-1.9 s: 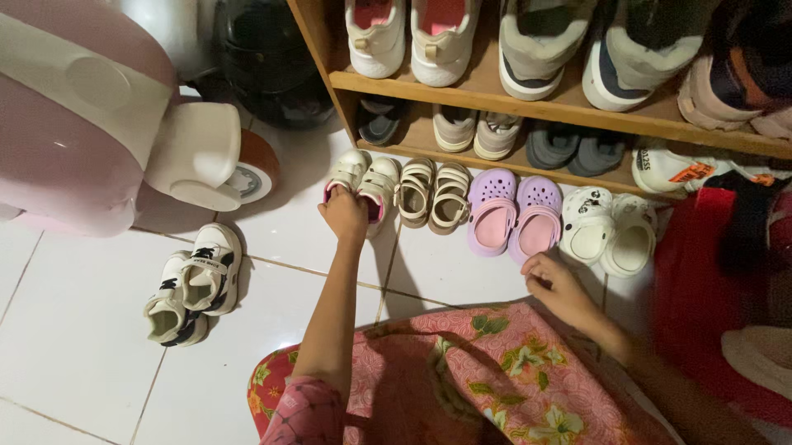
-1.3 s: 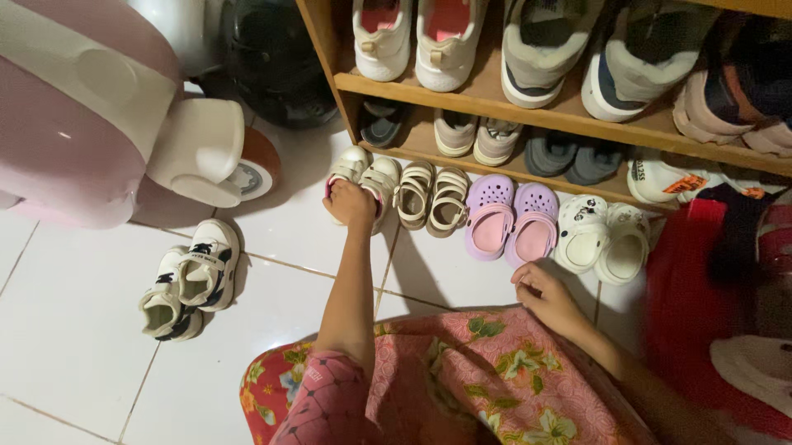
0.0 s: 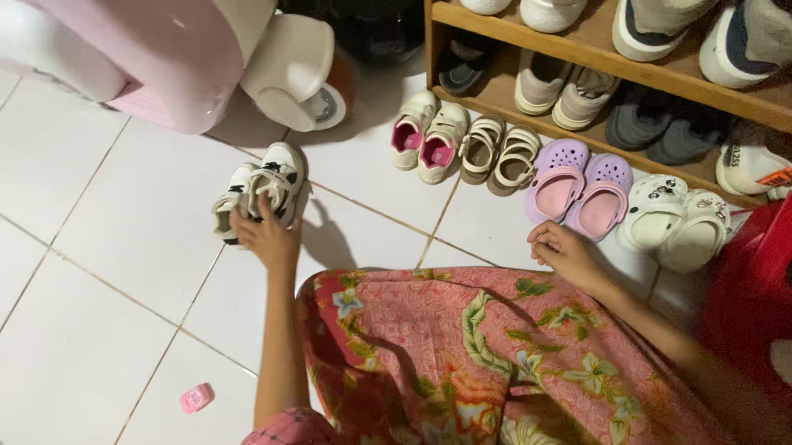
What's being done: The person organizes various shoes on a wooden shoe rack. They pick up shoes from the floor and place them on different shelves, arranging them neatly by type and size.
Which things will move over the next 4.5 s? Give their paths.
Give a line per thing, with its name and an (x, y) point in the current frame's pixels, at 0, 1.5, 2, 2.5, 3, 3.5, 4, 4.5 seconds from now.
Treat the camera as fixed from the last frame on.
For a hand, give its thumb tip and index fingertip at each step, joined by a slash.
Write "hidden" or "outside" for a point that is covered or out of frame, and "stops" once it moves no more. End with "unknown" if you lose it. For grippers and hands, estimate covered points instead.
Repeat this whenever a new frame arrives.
white and navy toddler sneaker: (235, 204) (621, 215) (732, 224) (755, 242) outside outside outside outside
white and navy toddler sneaker: (275, 183) (676, 227) (781, 250) (781, 284) outside outside outside outside
left hand: (301, 221)/(262, 196) (661, 286)/(632, 244) (753, 308)/(738, 272) (732, 323)/(738, 297) (773, 361)/outside outside outside outside
right hand: (536, 247)/(531, 243) (736, 309)/(731, 300) outside outside outside outside outside outside

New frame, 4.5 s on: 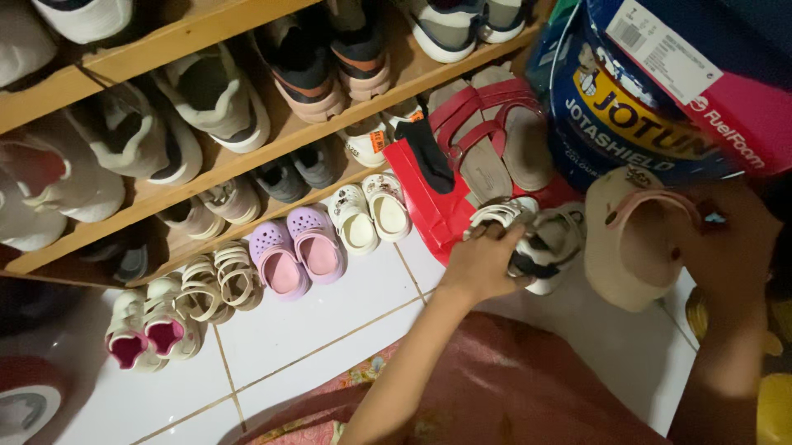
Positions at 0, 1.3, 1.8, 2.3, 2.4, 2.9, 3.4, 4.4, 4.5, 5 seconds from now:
white and navy toddler sneaker: (501, 219) (494, 236) (489, 222) (514, 218) (509, 218) (508, 216) (499, 224) (483, 241) stops
white and navy toddler sneaker: (549, 245) (555, 294) (555, 294) (555, 275) (551, 275) (573, 298) (601, 260) (541, 230) (546, 234) (546, 234)
white and pink clog with charms: (637, 239) (416, 160) (414, 166) stops
left hand: (530, 286)/(528, 226) (430, 216)/(425, 182) (482, 242)/(468, 217) (494, 249)/(491, 214) (492, 248)/(489, 216) (488, 245)/(484, 217) (515, 266)/(502, 242) (517, 246)/(499, 229) (519, 248)/(501, 231) (510, 278)/(481, 237)
right hand: (672, 208)/(687, 204) (504, 162)/(506, 148) (571, 300)/(573, 311) (560, 296)/(582, 273) (557, 291)/(577, 269) (592, 282)/(595, 281) (625, 240)/(616, 213) (522, 204)/(514, 203) (527, 211)/(509, 203) (533, 264)/(558, 221)

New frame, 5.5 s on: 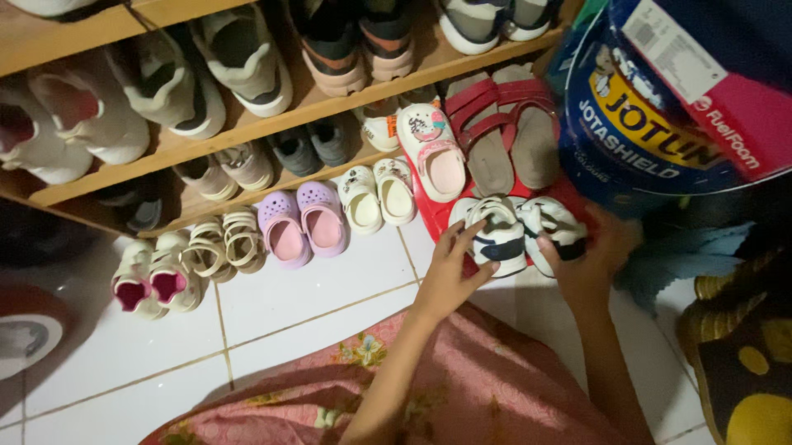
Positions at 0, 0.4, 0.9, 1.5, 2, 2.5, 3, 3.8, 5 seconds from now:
left hand: (497, 267)/(479, 221) (511, 271)/(491, 225) (467, 283)/(452, 240) (350, 282)/(347, 263) (261, 254)/(264, 240) (263, 215)/(254, 192) (301, 130)/(237, 67) (289, 116)/(248, 51) outside
right hand: (540, 239)/(588, 207) (556, 214)/(564, 214) (538, 244)/(552, 225) (436, 238)/(439, 228) (402, 204)/(403, 189) (387, 144)/(392, 91) (364, 89)/(441, 44) (362, 100)/(435, 49) outside

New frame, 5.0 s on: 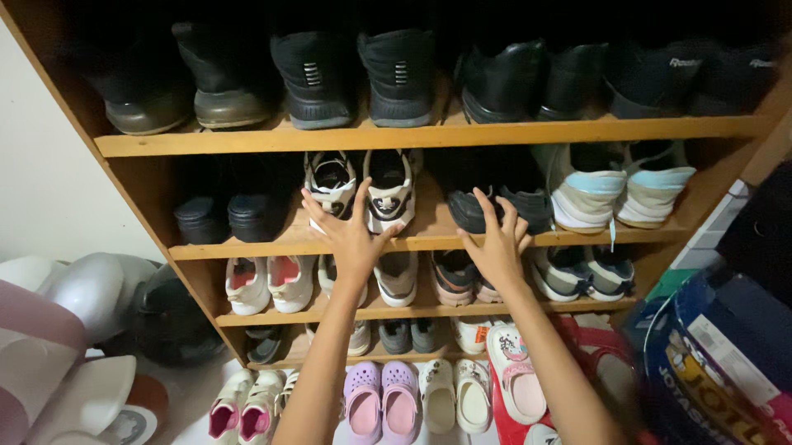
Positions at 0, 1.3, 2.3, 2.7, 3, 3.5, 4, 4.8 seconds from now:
white and pink clog with charms: (516, 371) (516, 371) (516, 371) (516, 371) (511, 367) (554, 346) outside outside
left hand: (401, 228)/(364, 180) (479, 329)/(483, 311) outside outside outside/(507, 437) (541, 412)/(508, 376) outside outside
right hand: (461, 233)/(476, 195) (479, 318)/(483, 303) (611, 425)/(615, 429) (550, 403)/(549, 364) (524, 373)/(515, 349) (567, 334)/(563, 307) outside outside

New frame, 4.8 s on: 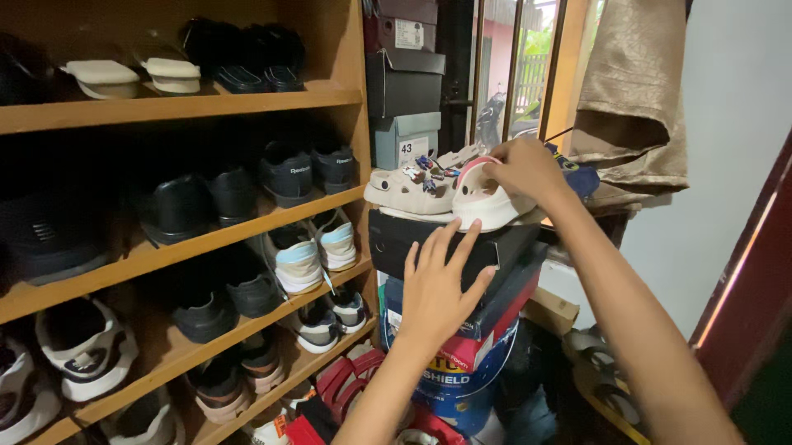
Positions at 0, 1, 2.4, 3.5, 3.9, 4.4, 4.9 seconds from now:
white and pink clog with charms: (491, 195) (476, 192) stops
navy blue clog: hidden hidden hidden hidden (685, 397) (700, 333) (629, 171)
left hand: (491, 272)/(476, 221) outside/(283, 432) (554, 442)/(562, 423) (647, 432)/(632, 396) (646, 438)/(633, 402) (608, 373)/(614, 330) (506, 280)/(516, 237)
right hand: (488, 170)/(492, 165) (315, 443)/(315, 432) outside (631, 404)/(633, 399) (674, 408)/(692, 387) (694, 359)/(737, 346) (641, 175)/(650, 147)

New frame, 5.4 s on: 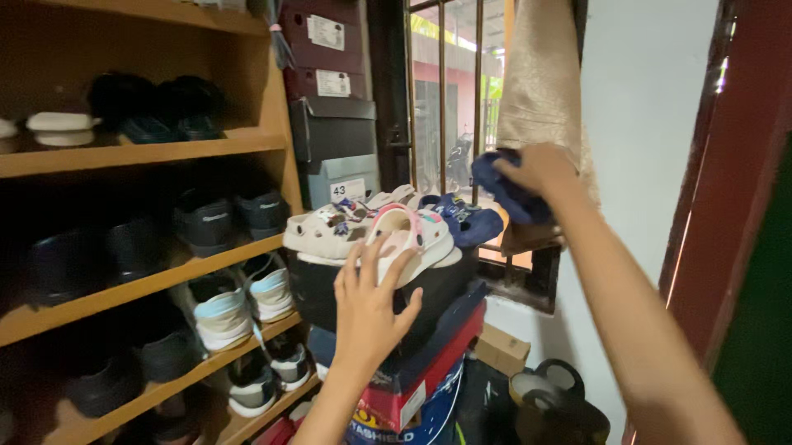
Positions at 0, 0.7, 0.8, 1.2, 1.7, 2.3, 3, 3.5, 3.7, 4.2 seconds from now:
navy blue clog: (510, 185) (477, 206) (477, 205) (480, 206) (477, 219) hidden hidden hidden hidden hidden
left hand: (417, 292)/(410, 250) (411, 262)/(413, 239) (411, 263)/(412, 240) (415, 266)/(416, 244) (384, 349)/(386, 318) outside outside outside outside outside
right hand: (498, 166)/(526, 164) (461, 183)/(479, 163) (467, 187)/(480, 171) (492, 181)/(486, 177) (447, 328)/(447, 309) outside outside outside outside outside

